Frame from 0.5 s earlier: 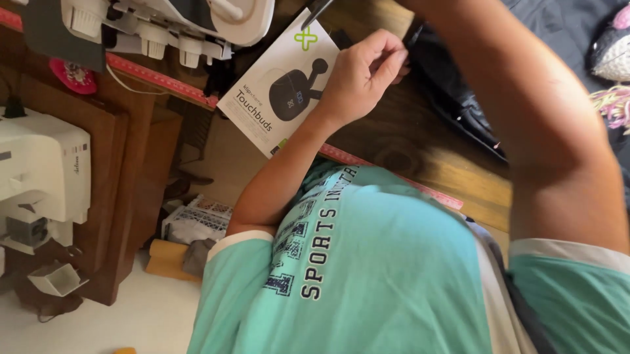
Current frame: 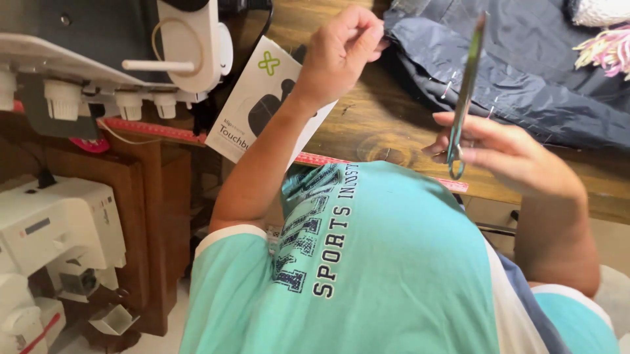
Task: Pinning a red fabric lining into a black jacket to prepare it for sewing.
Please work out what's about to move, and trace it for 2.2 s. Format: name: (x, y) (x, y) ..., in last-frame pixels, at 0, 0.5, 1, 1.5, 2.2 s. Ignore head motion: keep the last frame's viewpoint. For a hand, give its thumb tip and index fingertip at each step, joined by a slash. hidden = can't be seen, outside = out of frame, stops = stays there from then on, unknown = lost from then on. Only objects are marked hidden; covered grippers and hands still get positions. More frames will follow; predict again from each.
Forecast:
large metal scissors: (463, 106) (579, 186) (461, 147) (415, 114) (389, 91)
left hand: (380, 28)/(375, 36) outside/(363, 10) (405, 24)/(360, 25) (373, 36)/(361, 49) (367, 64)/(354, 76)
right hand: (470, 151)/(441, 119) (547, 206)/(558, 158) (472, 196)/(447, 168) (426, 137)/(404, 142) (389, 103)/(378, 116)

